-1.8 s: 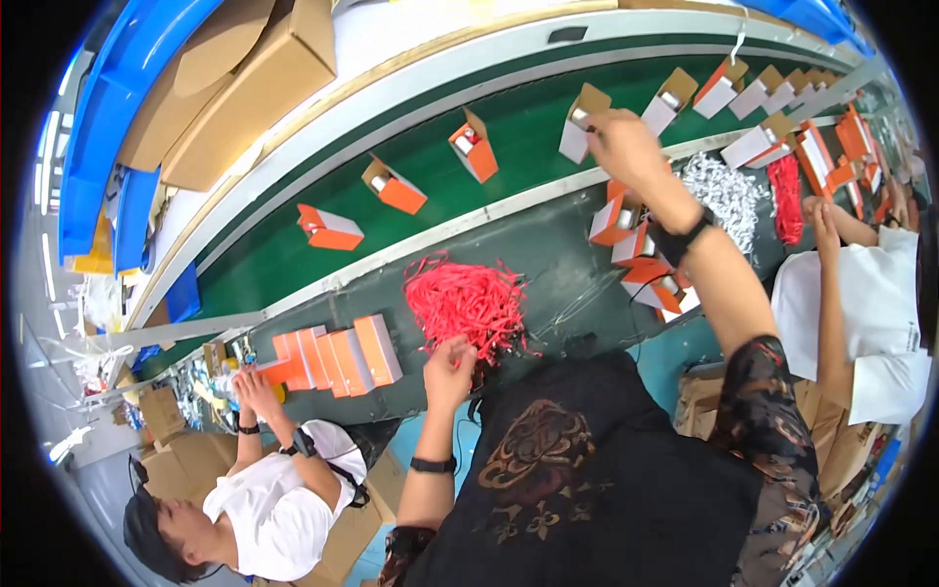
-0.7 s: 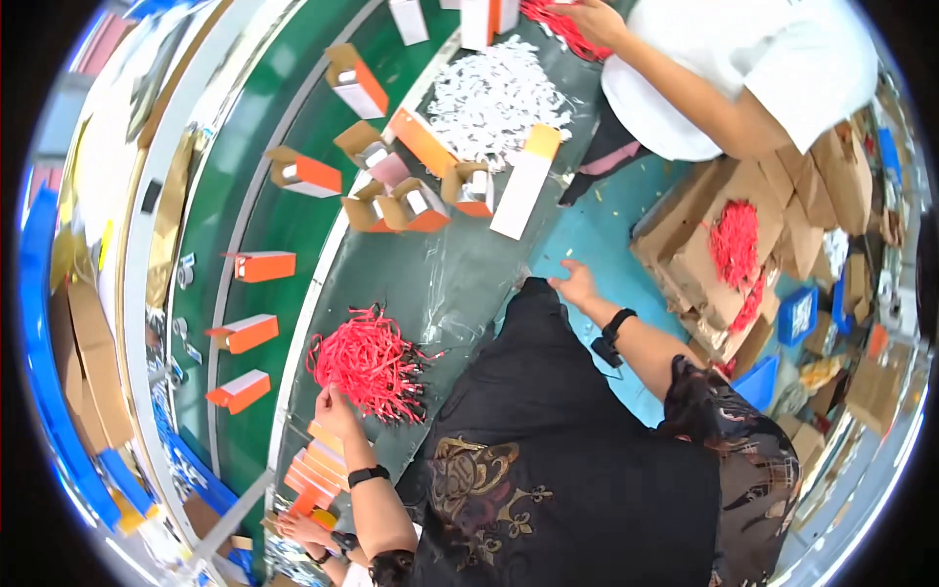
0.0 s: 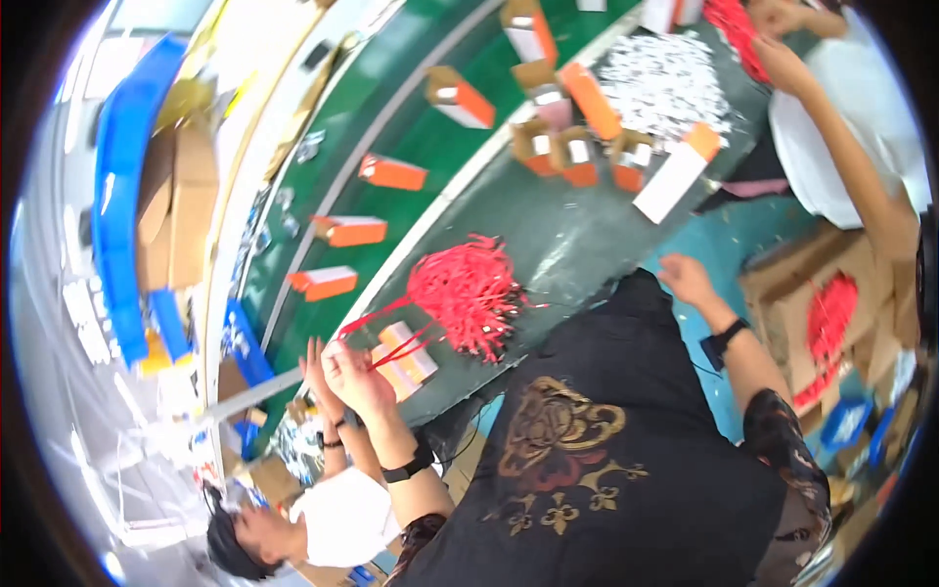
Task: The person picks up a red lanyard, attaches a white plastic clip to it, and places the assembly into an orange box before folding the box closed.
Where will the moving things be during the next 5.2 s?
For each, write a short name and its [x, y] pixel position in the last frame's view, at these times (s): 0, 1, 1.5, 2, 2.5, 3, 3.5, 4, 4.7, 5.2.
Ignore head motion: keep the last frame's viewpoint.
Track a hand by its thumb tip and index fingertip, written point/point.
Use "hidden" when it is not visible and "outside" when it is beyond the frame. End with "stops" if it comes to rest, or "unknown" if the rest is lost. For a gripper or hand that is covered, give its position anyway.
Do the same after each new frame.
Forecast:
orange and white box: [648, 263] [648, 263] [648, 263] [648, 263] [648, 263] [601, 234] [625, 258] [667, 362] [511, 240] [527, 210]
red lanyard: [376, 330] [490, 441] [596, 420] [705, 432] [556, 303] [550, 301] [543, 299] [536, 297] [474, 343] [444, 331]
left hand: [335, 347]/[344, 346] [473, 482]/[449, 468] [524, 381]/[515, 372] [634, 428]/[681, 387] [562, 314]/[557, 324] [509, 306]/[499, 301] [494, 300]/[492, 298] [537, 308]/[538, 306] [472, 339]/[488, 344] [440, 328]/[459, 328]
right hand: [658, 277]/[663, 267] [526, 450]/[530, 357] [640, 444]/[651, 431] [647, 450]/[661, 453] [612, 308]/[615, 313] [568, 245]/[570, 239] [590, 279]/[594, 272] [648, 369]/[657, 359] [557, 246]/[542, 218] [695, 195]/[697, 192]

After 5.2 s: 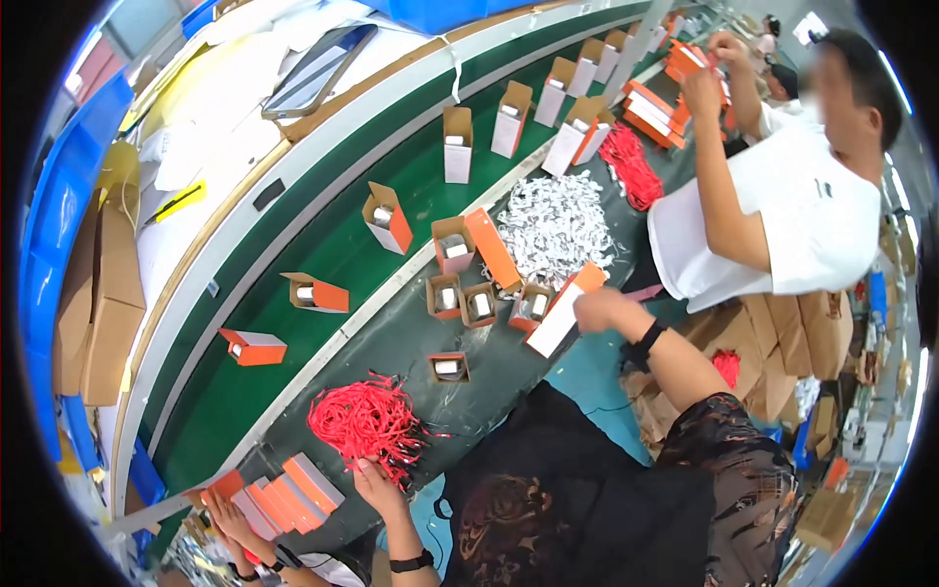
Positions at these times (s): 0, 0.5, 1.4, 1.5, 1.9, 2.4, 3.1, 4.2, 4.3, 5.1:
red lanyard: [361, 464] [414, 494] [451, 446] [438, 447] [451, 453] [407, 423] [409, 421] [493, 436] [496, 421] hidden
white plastic clip: hidden hidden [421, 436] [412, 431] [396, 423] [378, 414] [384, 417] hidden hidden hidden
left hand: [358, 461]/[376, 460] [413, 498]/[428, 491] [454, 464]/[468, 461] [440, 465]/[460, 463] [425, 454]/[454, 458] [416, 443]/[431, 432] [427, 440]/[437, 433] [508, 443]/[489, 446] [508, 439]/[485, 430] [473, 376]/[431, 351]
right hand: [589, 325]/[590, 321] [523, 248]/[520, 246] [441, 444]/[438, 437] [433, 440]/[432, 434] [459, 447]/[460, 446] [396, 410]/[391, 406] [402, 416]/[403, 409] [493, 430]/[484, 426] [494, 413]/[487, 409] [477, 379]/[470, 374]

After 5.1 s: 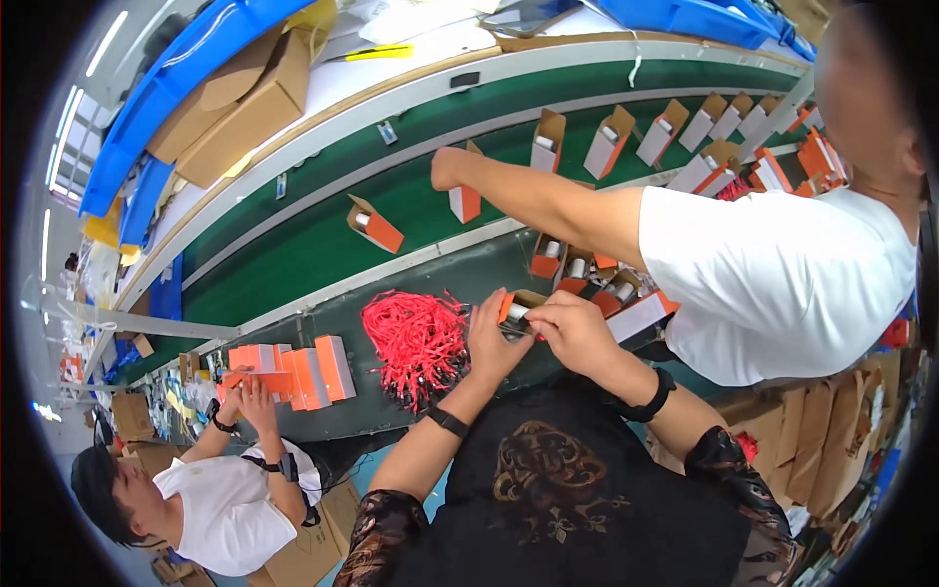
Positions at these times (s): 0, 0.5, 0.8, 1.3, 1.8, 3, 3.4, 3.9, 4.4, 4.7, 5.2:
orange and white box: [518, 311] [482, 320] [485, 332] [487, 335] [481, 380] [492, 388] [482, 360] [326, 358] [346, 359] [341, 369] [341, 369]
left hand: [529, 333]/[503, 293] [499, 335]/[467, 306] [506, 346]/[469, 312] [510, 357]/[456, 313] [500, 358]/[436, 309] [503, 370]/[471, 312] [497, 381]/[456, 316] [352, 377]/[313, 365] [362, 382]/[336, 369] [388, 358]/[376, 353] [403, 353]/[393, 344]
right hand: [538, 325]/[534, 317] [495, 338]/[496, 328] [484, 343]/[482, 332] [505, 363]/[480, 337] [493, 366]/[481, 325] [507, 335]/[483, 317] [491, 328]/[470, 299] [578, 343]/[575, 327] [604, 367]/[604, 353] stops

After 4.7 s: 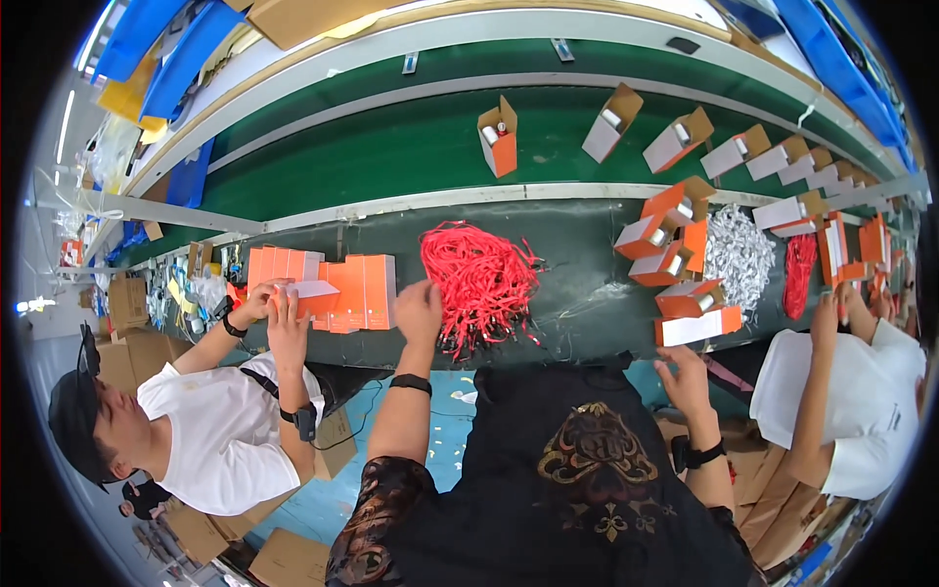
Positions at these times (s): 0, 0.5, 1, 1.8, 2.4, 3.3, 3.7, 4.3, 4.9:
red lanyard: hidden hidden [439, 318] [562, 391] [606, 377] [608, 334] [576, 352] [657, 316] [621, 379]
white plastic clip: hidden hidden hidden hidden hidden hidden hidden [654, 300] [629, 418]
left hand: [438, 290]/[425, 282] [455, 289]/[446, 276] [417, 335]/[413, 323] [580, 359]/[577, 297] [560, 396]/[573, 336] [608, 332]/[609, 346] [568, 315]/[581, 339] [650, 316]/[650, 328] [603, 355]/[603, 364]
right hand: [659, 365]/[662, 352] [659, 365]/[662, 354] [643, 343]/[644, 329] [572, 399]/[547, 352] [655, 388]/[660, 389] [717, 286]/[716, 283] [724, 281]/[724, 276] [670, 318]/[657, 295] [650, 395]/[647, 390]

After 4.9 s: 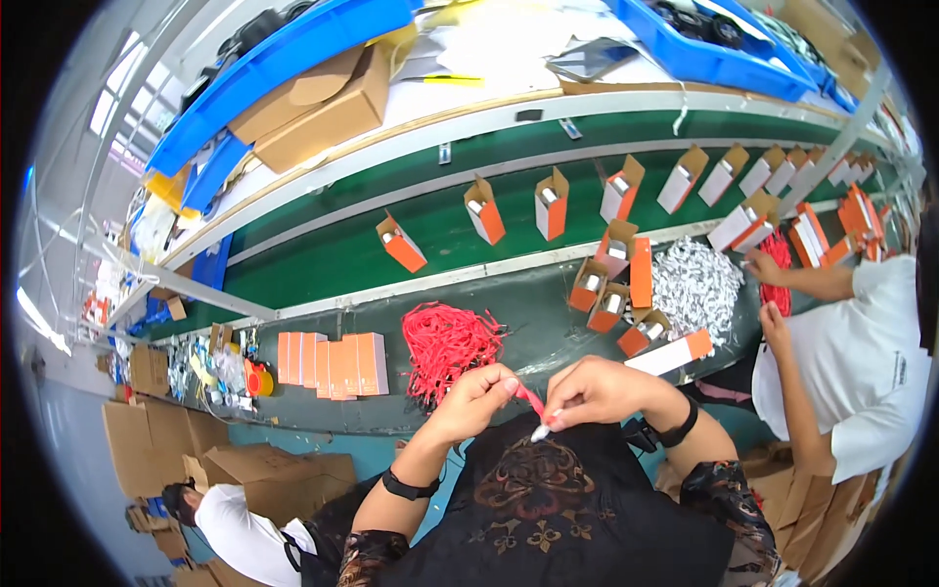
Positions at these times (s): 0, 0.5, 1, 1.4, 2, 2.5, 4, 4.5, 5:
orange and white box: [552, 205] [552, 205] [552, 205] [552, 205] [538, 218] [504, 280] [512, 340] stops
red lanyard: [533, 401] [527, 380] [522, 370] [525, 306] [575, 296] [516, 288] hidden hidden hidden
white plastic clip: [540, 433] [524, 407] [508, 383] [530, 344] [558, 293] hidden hidden hidden hidden
left hand: [516, 383]/[521, 392] [515, 377]/[524, 372] [513, 355]/[508, 358] [541, 321]/[514, 285] [541, 242]/[519, 208] [522, 304]/[494, 272] [534, 359]/[498, 327] [516, 355]/[488, 324] [517, 362]/[489, 325]
right hand: [558, 411]/[554, 407] [542, 388]/[542, 384] [527, 369]/[519, 364] [537, 316]/[533, 306] [578, 301]/[581, 294] [526, 298]/[525, 281] [520, 361]/[530, 328] [521, 343]/[520, 320] [527, 337]/[520, 317]

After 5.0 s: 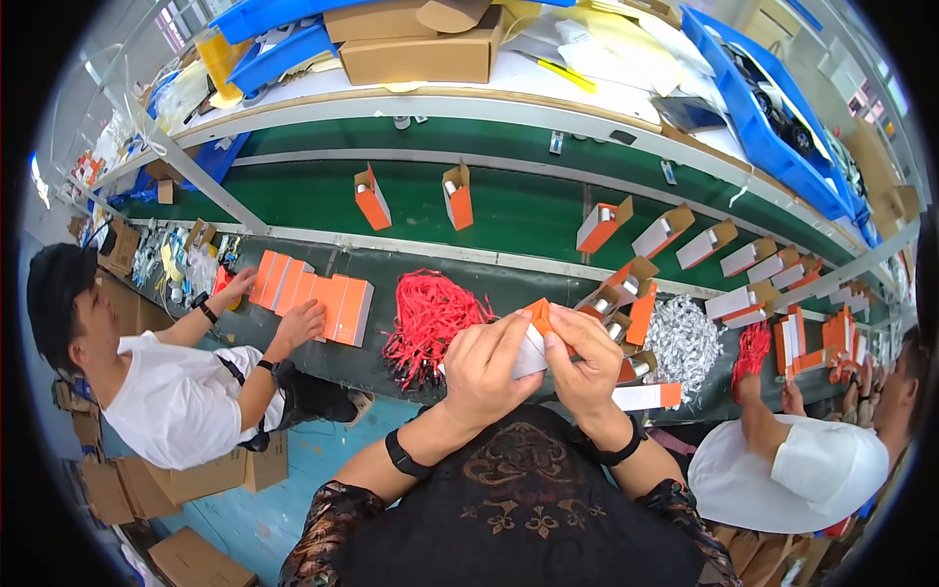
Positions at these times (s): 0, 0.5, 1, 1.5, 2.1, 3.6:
orange and white box: [534, 339] [501, 340] [390, 327] [384, 303] [377, 310] [377, 310]
left hand: [530, 357]/[524, 313] [514, 355]/[489, 306] [384, 303]/[378, 295] [390, 321]/[383, 300] [434, 324]/[428, 315] [467, 248]/[481, 210]
right hand: [550, 335]/[552, 315] [506, 353]/[502, 314] [563, 381]/[564, 362] [580, 412]/[587, 397] [579, 422]/[585, 408] [489, 378]/[486, 371]

